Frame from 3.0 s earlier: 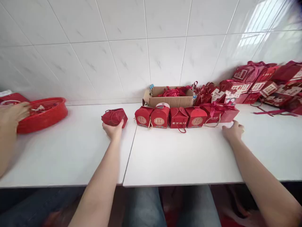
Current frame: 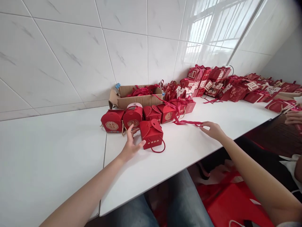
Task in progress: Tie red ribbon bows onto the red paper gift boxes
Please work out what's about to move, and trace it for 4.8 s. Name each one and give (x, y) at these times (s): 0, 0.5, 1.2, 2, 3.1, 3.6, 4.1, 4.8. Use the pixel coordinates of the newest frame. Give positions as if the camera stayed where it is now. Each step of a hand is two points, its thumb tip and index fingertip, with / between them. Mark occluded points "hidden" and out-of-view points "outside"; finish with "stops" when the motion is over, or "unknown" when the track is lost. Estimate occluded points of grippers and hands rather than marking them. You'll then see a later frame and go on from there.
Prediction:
red paper gift box with cord handles: (151, 134) (151, 134) (151, 135) (152, 133) (153, 135) (153, 134) (154, 141) (154, 138)
red satin ribbon: (185, 122) (177, 126) (195, 130) (190, 129) (186, 130) (171, 134) (163, 132) (164, 133)
left hand: (144, 139)/(133, 125) (147, 142)/(136, 125) (150, 150)/(139, 127) (148, 134)/(146, 122) (154, 125)/(155, 127) (149, 116)/(148, 121) (136, 102)/(134, 106) (150, 115)/(152, 117)
right hand: (201, 127)/(200, 128) (183, 127)/(181, 126) (166, 129)/(167, 128) (158, 119)/(161, 119) (156, 122)/(157, 120) (156, 121)/(157, 125) (160, 118)/(158, 125) (157, 120)/(157, 125)

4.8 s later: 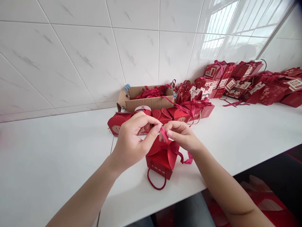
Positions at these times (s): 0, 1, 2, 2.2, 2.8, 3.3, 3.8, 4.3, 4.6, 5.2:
red paper gift box with cord handles: (162, 156) (163, 159) (162, 162) (161, 161) (160, 162) (150, 167) (148, 163) (154, 160) stops
red satin ribbon: (176, 151) (175, 154) (176, 157) (181, 160) (143, 150) (122, 150) (126, 146) (133, 150) (134, 157) (136, 157)
left hand: (158, 126)/(160, 128) (156, 138)/(156, 130) (154, 139)/(146, 145) (151, 129)/(147, 137) (82, 112)/(69, 130) (40, 92)/(42, 114) (49, 98)/(66, 92) (31, 101)/(21, 105) (46, 102)/(35, 113) (69, 102)/(63, 120)
right hand: (167, 133)/(167, 138) (160, 134)/(165, 140) (155, 140)/(158, 144) (156, 134)/(157, 139) (170, 134)/(164, 138) (160, 170)/(142, 142) (154, 166)/(145, 136) (167, 142)/(163, 159) (167, 132)/(170, 136) (171, 120)/(172, 122)

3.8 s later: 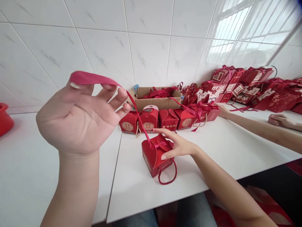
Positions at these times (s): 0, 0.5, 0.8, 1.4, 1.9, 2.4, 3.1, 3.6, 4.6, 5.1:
red satin ribbon: (145, 134) (145, 142) (147, 148) (152, 146) (157, 144) (169, 154) (170, 158) (172, 158) (171, 124) (185, 129)
left hand: (93, 87)/(105, 84) (80, 89)/(78, 91) (89, 91)/(85, 98) (104, 92)/(103, 105) (120, 79)/(125, 84) (162, 76)/(155, 74) (159, 72)/(151, 71) (167, 68)/(159, 66) (178, 71)/(174, 66) (181, 114)/(177, 113)
right hand: (163, 159)/(154, 131) (174, 140)/(169, 156) (175, 129)/(177, 133) (182, 116)/(183, 118) (189, 96)/(191, 99) (190, 79)/(193, 89) (193, 76)/(191, 79) (190, 71)/(186, 82) (174, 76)/(174, 88) (178, 90)/(175, 92)

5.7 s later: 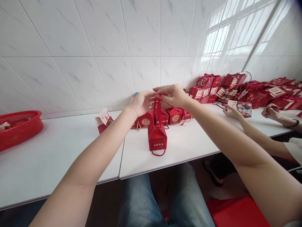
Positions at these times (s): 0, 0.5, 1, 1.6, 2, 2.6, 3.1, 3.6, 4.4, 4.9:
red satin ribbon: (157, 108) (156, 110) (157, 128) (158, 130) (159, 130) (157, 131) (159, 129) (159, 129) (159, 131) (160, 127)
left hand: (157, 94)/(157, 95) (151, 98)/(149, 100) (136, 110)/(136, 111) (137, 114)/(137, 116) (136, 114)/(130, 107) (153, 133)/(155, 127) (152, 129)/(150, 130) (154, 132)/(150, 133) (152, 131)/(147, 133) (154, 127)/(154, 125)
right hand: (160, 96)/(156, 101) (170, 108)/(166, 110) (191, 144)/(187, 147) (198, 153)/(193, 154) (199, 140)/(197, 142) (160, 134)/(164, 132) (162, 129)/(168, 134) (162, 129)/(167, 133) (166, 131)/(171, 133) (166, 127)/(160, 125)

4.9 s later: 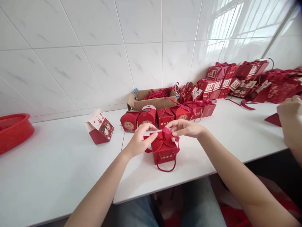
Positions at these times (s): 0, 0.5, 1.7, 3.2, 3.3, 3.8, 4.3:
left hand: (156, 134)/(156, 131) (160, 129)/(159, 128) (153, 137)/(147, 142) (159, 133)/(157, 134) (160, 135)/(158, 136) (159, 137)/(158, 135) (157, 137)/(158, 136)
right hand: (174, 136)/(165, 132) (172, 132)/(171, 131) (164, 135)/(164, 139) (163, 133)/(164, 129) (163, 134)/(163, 131) (161, 140)/(160, 136) (162, 137)/(162, 138)

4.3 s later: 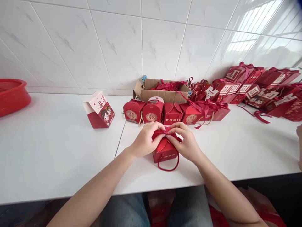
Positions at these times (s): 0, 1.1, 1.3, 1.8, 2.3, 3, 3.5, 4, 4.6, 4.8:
red satin ribbon: (166, 132) (169, 136) (169, 136) (172, 136) (172, 138) (171, 138) (169, 137) (168, 139) stops
left hand: (163, 133)/(165, 132) (163, 136)/(166, 136) (163, 136)/(165, 137) (166, 135)/(169, 136) (165, 136)/(168, 137) (165, 136)/(169, 137) (162, 138)/(169, 133) (163, 137)/(166, 138) (166, 131)/(164, 136) (165, 130)/(162, 136)
right hand: (168, 134)/(168, 136) (174, 132)/(171, 131) (176, 136)/(173, 128) (179, 138)/(173, 130) (187, 146)/(183, 135) (177, 136)/(172, 136) (177, 138)/(172, 136) (178, 137)/(170, 140) (180, 137)/(168, 141) (181, 137)/(169, 143)

